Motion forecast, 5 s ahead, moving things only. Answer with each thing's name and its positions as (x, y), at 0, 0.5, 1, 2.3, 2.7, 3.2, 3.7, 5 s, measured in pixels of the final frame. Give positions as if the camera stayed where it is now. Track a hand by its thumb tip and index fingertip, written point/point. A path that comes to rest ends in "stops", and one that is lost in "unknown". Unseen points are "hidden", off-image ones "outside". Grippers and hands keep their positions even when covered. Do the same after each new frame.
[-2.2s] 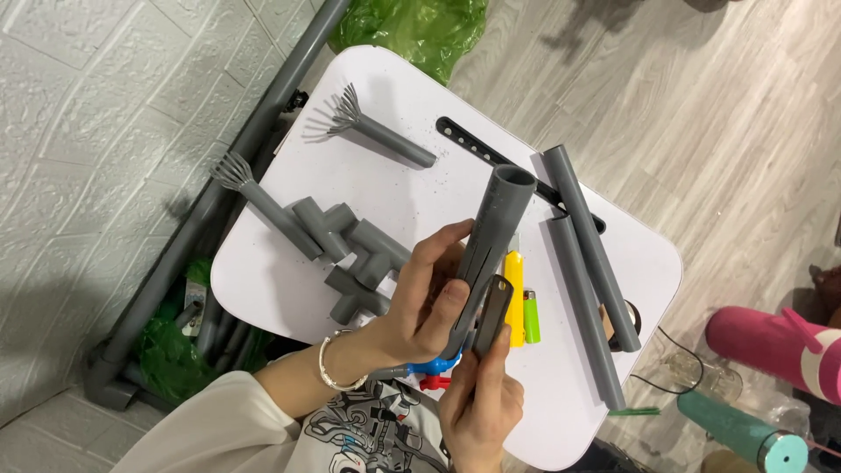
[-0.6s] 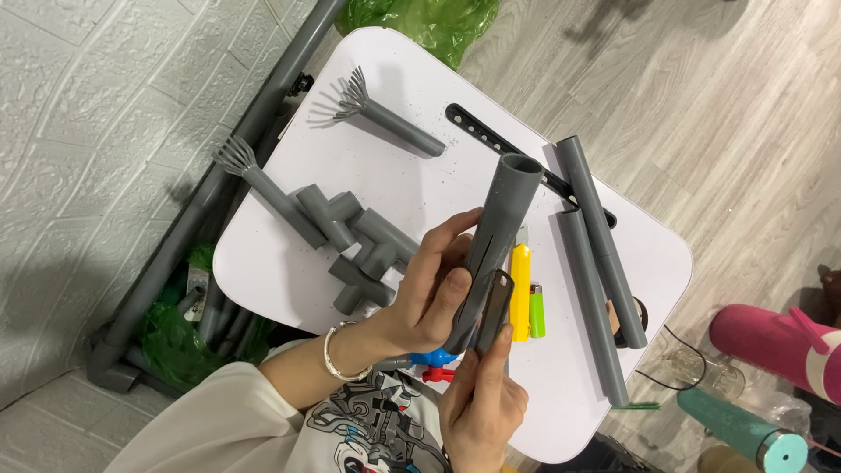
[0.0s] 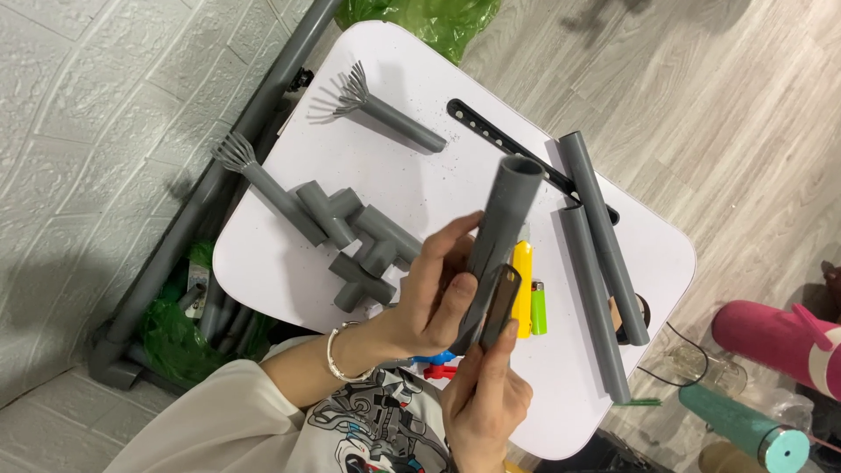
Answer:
dark metal hacksaw blade: (491, 331) (489, 333) (495, 332) (496, 325) (486, 330) (532, 346) (520, 357) (492, 337)
right hand: (477, 350)/(514, 328) (475, 351)/(510, 330) (479, 347)/(517, 330) (482, 340)/(518, 321) (473, 346)/(507, 325) (521, 353)/(573, 318) (526, 373)/(539, 311) (489, 353)/(508, 324)

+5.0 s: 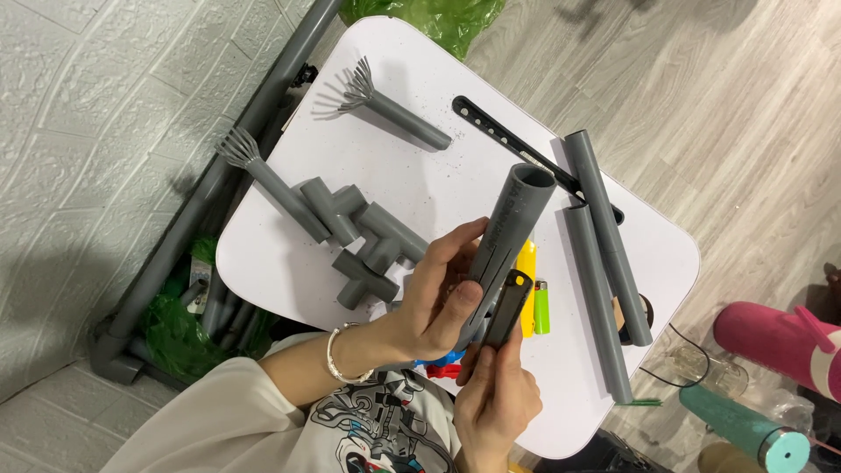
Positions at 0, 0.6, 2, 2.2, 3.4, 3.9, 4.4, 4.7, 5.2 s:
gray PVC pipe with lengthwise slits: (495, 255) (495, 263) (490, 246) (490, 247) (489, 257) (494, 248) (500, 244) (512, 254) (526, 265)
dark metal hacksaw blade: (497, 336) (501, 334) (504, 351) (500, 346) (482, 340) (485, 335) (488, 338) (511, 348) (521, 317)
left hand: (473, 291)/(484, 226) (473, 295)/(485, 234) (455, 267)/(491, 209) (458, 276)/(488, 213) (466, 290)/(480, 230) (467, 282)/(483, 224) (470, 270)/(494, 214) (471, 263)/(515, 216) (490, 288)/(521, 238)
right hand: (493, 352)/(513, 323) (497, 346)/(523, 327) (495, 356)/(497, 311) (486, 356)/(539, 326) (475, 349)/(514, 325) (477, 343)/(517, 321) (481, 345)/(521, 318) (512, 347)/(566, 316) (508, 318)/(523, 259)

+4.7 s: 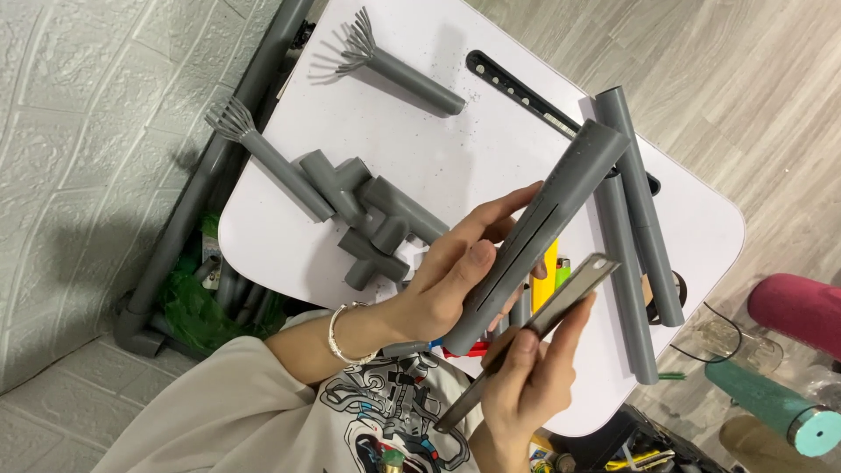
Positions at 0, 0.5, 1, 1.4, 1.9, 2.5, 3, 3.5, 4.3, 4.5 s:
gray PVC pipe with lengthwise slits: (534, 236) (550, 250) (539, 244) (541, 259) (529, 243) (523, 288) (504, 268) (515, 250) stops
dark metal hacksaw blade: (531, 335) (543, 306) (538, 307) (545, 303) (565, 331) (559, 336) (538, 343) (515, 341) (506, 329) (511, 326)
left hand: (486, 249)/(538, 191) (508, 277)/(545, 217) (497, 270)/(532, 209) (499, 288)/(535, 230) (488, 262)/(535, 200) (476, 277)/(541, 194) (476, 255)/(548, 209) (476, 263)/(521, 192) (484, 289)/(507, 211) (489, 293)/(510, 218)
right hand: (531, 334)/(593, 301) (528, 309)/(546, 239) (492, 313)/(514, 264) (523, 312)/(513, 307) (555, 340)/(547, 266) (598, 340)/(554, 286) (551, 342)/(524, 300) (523, 340)/(575, 300) (517, 330)/(557, 300) (519, 326)/(557, 300)

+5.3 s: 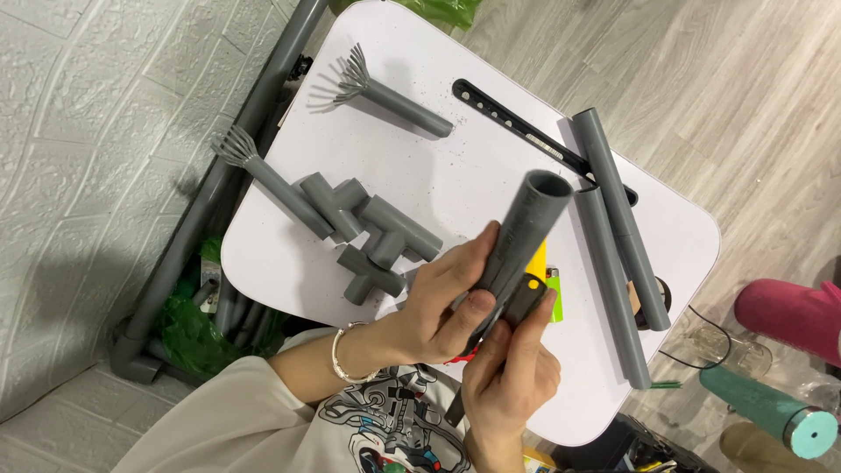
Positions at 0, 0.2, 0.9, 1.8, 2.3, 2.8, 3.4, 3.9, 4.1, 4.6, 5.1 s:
gray PVC pipe with lengthwise slits: (509, 258) (505, 256) (504, 263) (509, 264) (501, 262) (501, 256) (500, 258) (502, 253) (499, 249) (507, 238) (502, 236)
dark metal hacksaw blade: (505, 328) (504, 326) (503, 329) (509, 322) (503, 323) (502, 325) (502, 323) (505, 314) (498, 316) (507, 301) (500, 299)
left hand: (483, 298)/(494, 233) (481, 293)/(492, 229) (483, 296)/(497, 234) (487, 304)/(494, 235) (483, 297)/(488, 232) (483, 292)/(488, 227) (479, 292)/(485, 229) (481, 291)/(488, 226) (479, 286)/(483, 220) (489, 271)/(498, 206) (485, 266)/(492, 204)
right hand: (510, 325)/(552, 302) (505, 324)/(548, 297) (504, 331)/(546, 301) (502, 325)/(545, 302) (498, 325)/(538, 303) (497, 327)/(534, 306) (492, 325)/(533, 303) (501, 314)/(541, 292) (496, 318)/(534, 294) (508, 306)/(547, 274) (501, 303)/(537, 272)

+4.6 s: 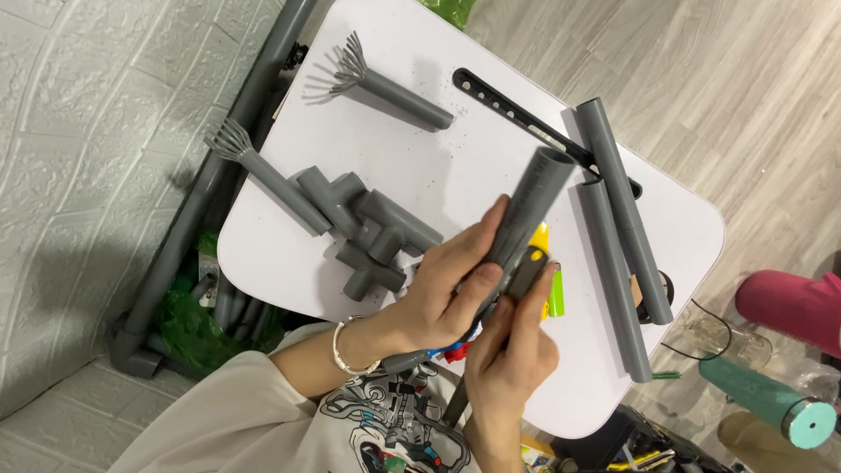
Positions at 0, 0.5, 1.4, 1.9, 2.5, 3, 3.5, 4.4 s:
gray PVC pipe with lengthwise slits: (511, 238) (506, 234) (506, 245) (509, 251) (508, 248) (505, 246) (497, 238) (499, 257)
dark metal hacksaw blade: (510, 300) (503, 298) (504, 308) (510, 306) (509, 307) (504, 311) (496, 310) (502, 318)
left hand: (493, 271)/(502, 205) (489, 266)/(495, 202) (486, 281)/(491, 216) (487, 288)/(495, 224) (486, 286)/(492, 219) (483, 284)/(489, 217) (472, 274)/(475, 216) (476, 293)/(485, 229)
right hand: (511, 305)/(551, 272) (504, 302)/(541, 270) (501, 313)/(542, 284) (510, 310)/(552, 282) (506, 311)/(550, 285) (502, 314)/(541, 287) (493, 313)/(531, 286) (497, 321)/(539, 294)

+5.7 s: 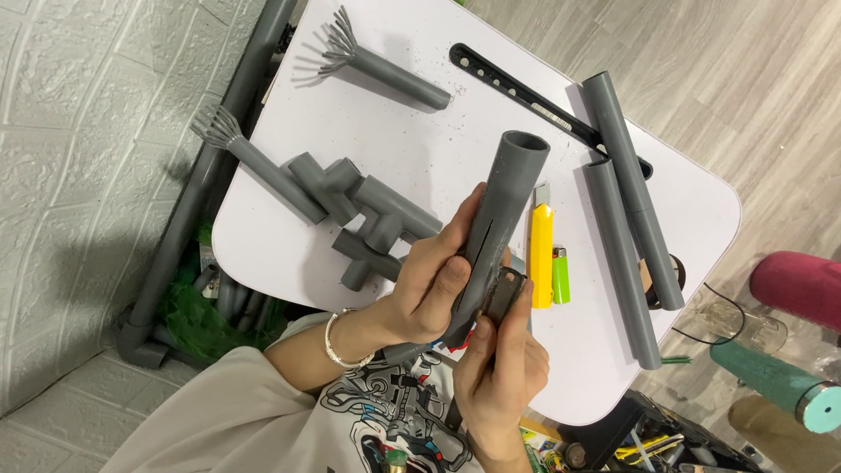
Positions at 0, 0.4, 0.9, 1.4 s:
dark metal hacksaw blade: (491, 318) (491, 312) (495, 303) (492, 296)
right hand: (489, 320)/(530, 289) (488, 315)/(529, 285) (493, 305)/(532, 278) (490, 297)/(529, 268)

